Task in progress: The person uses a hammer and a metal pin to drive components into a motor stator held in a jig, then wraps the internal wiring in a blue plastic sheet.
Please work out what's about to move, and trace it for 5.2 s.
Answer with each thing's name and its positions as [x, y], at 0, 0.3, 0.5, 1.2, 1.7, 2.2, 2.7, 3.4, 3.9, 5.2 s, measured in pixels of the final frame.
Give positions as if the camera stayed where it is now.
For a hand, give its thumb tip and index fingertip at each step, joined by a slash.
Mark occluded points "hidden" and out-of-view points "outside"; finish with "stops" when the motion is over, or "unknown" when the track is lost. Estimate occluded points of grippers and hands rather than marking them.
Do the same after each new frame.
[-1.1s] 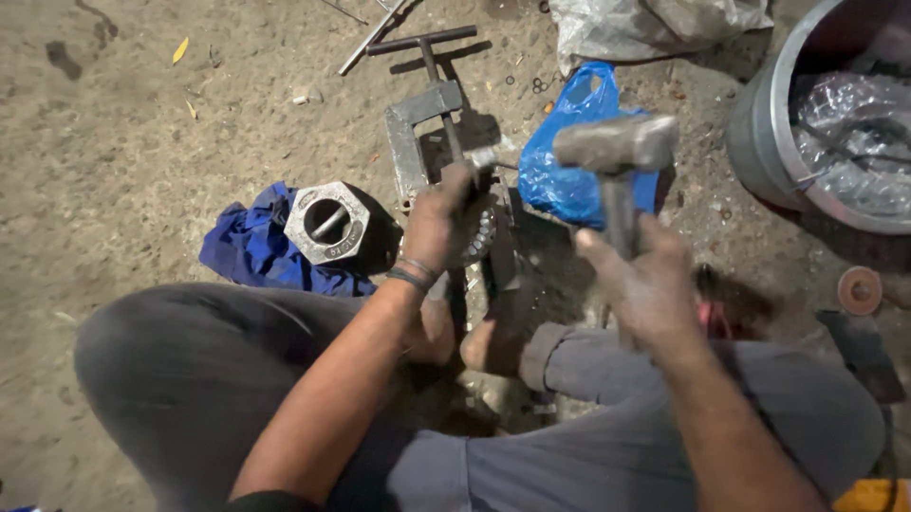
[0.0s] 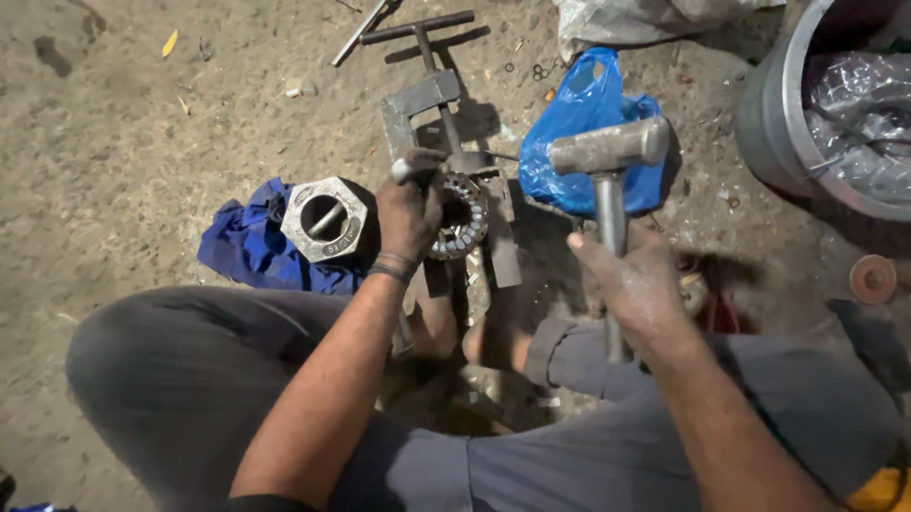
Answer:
steel hammer: [609, 179] [602, 176] [602, 180] [596, 177] [591, 192] [624, 184] [614, 187] [626, 185] [614, 188] [598, 173]
metal pin (punch): [416, 171] [418, 187] [404, 172] [463, 172] [497, 193] [436, 150] [415, 180] [405, 145] [445, 167] [461, 172]
left hand: [439, 174]/[439, 166] [440, 178]/[437, 176] [438, 168]/[434, 165] [488, 192]/[469, 182] [486, 206]/[485, 185] [450, 173]/[440, 146] [421, 200]/[398, 178] [430, 156]/[433, 153] [459, 181]/[449, 159] [473, 193]/[468, 175]
right hand: [572, 241]/[590, 254] [567, 237]/[588, 248] [568, 245]/[585, 254] [567, 246]/[584, 251] [545, 255]/[568, 255] [583, 245]/[596, 254] [578, 249]/[599, 258] [587, 246]/[600, 254] [581, 254]/[599, 260] [573, 238]/[590, 239]

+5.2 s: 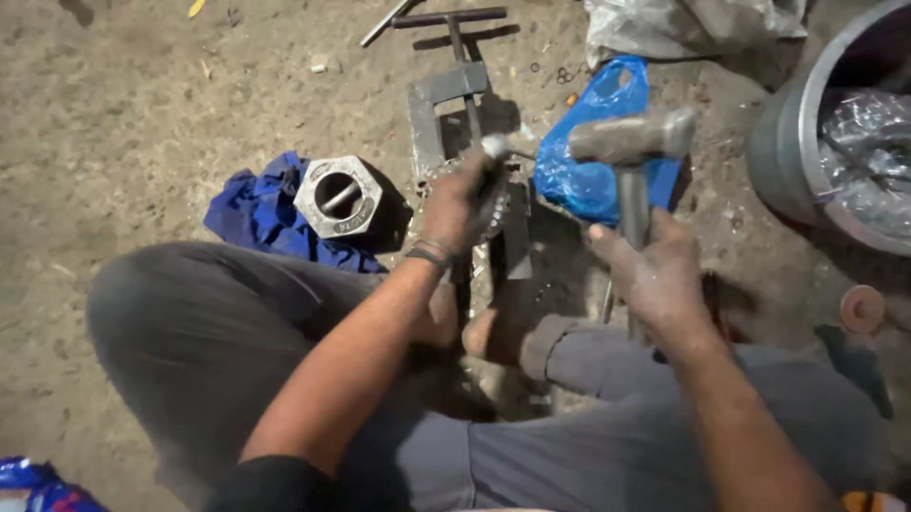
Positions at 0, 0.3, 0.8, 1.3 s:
steel hammer: [631, 174] [650, 172] [824, 246] [598, 198]
metal pin (punch): [491, 159] [488, 146] [518, 186] [494, 170]
left hand: [501, 181]/[498, 163] [501, 181]/[495, 152] [515, 212]/[518, 181] [506, 187]/[502, 166]
right hand: [599, 234]/[613, 238] [606, 229]/[617, 236] [583, 238]/[600, 228] [594, 257]/[625, 264]

